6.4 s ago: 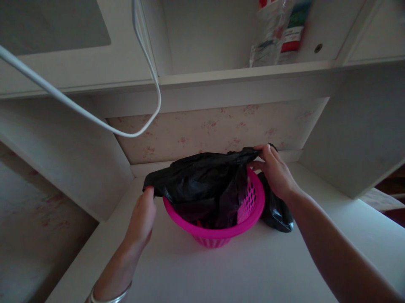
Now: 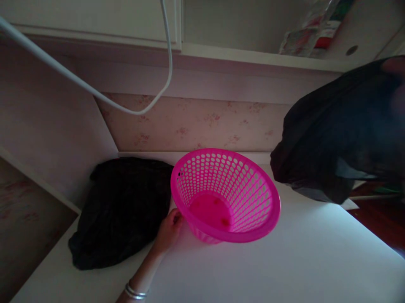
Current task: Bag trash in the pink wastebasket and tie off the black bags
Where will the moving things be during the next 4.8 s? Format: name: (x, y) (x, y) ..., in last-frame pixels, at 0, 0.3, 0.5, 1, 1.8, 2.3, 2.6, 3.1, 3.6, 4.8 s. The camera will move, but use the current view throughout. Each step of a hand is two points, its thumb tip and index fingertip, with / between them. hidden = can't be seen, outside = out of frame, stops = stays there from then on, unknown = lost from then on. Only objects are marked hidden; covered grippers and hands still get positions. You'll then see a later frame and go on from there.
black plastic bag with cans: hidden hidden (259, 131) (216, 186) (215, 191) (221, 195) (217, 192) (221, 190) (225, 183) (227, 200)
left hand: (184, 215)/(188, 214) (184, 215)/(189, 215) (184, 215)/(189, 215) (161, 203)/(161, 202) (201, 186)/(207, 182) (209, 184)/(211, 173) (205, 179)/(211, 181) (194, 180)/(195, 173) (181, 168)/(184, 167) (190, 242)/(196, 247)

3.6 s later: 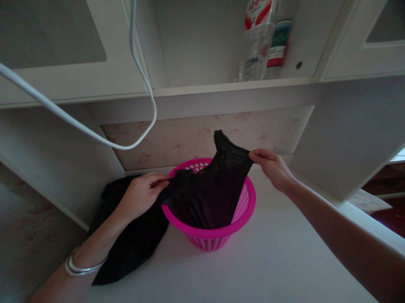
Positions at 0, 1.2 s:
black plastic bag with cans: (210, 192) (206, 207)
left hand: (169, 182)/(172, 181) (171, 248)/(177, 252)
right hand: (246, 157)/(246, 161) (253, 223)/(251, 221)

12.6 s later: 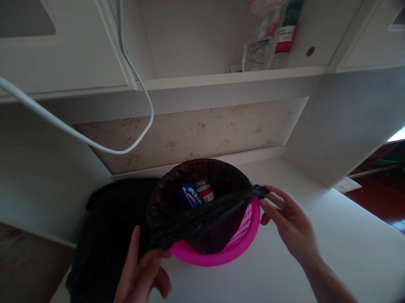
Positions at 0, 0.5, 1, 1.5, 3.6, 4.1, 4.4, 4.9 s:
black plastic bag with cans: (201, 210) (202, 210) (202, 208) (200, 205) (196, 200) (197, 199) (198, 206) (199, 199)
right hand: (261, 202)/(262, 187) (263, 189)/(264, 177) (251, 194)/(245, 185) (248, 175)/(239, 163) (261, 180)/(253, 169) (275, 155)/(275, 153) (279, 173)/(269, 147) (306, 157)/(276, 153)

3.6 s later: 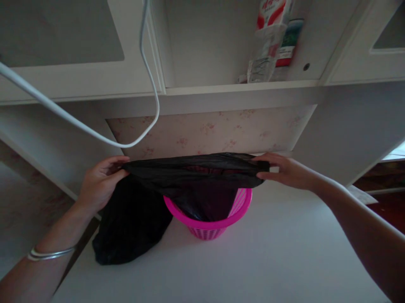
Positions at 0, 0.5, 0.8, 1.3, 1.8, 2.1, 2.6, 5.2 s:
black plastic bag with cans: (201, 183) (202, 182) (203, 186) (204, 180) (204, 187) (202, 187) (200, 188) (214, 222)
left hand: (131, 167)/(128, 159) (124, 165)/(119, 161) (131, 170)/(139, 164) (118, 163)/(135, 158) (201, 189)/(198, 172) (206, 170)/(204, 161) (197, 179)/(195, 174) (187, 192)/(185, 178)
right hand: (257, 172)/(252, 164) (271, 152)/(271, 151) (271, 166)/(267, 146) (295, 154)/(272, 151) (215, 178)/(210, 176) (206, 169)/(199, 161) (191, 189)/(186, 178) (204, 200)/(200, 198)

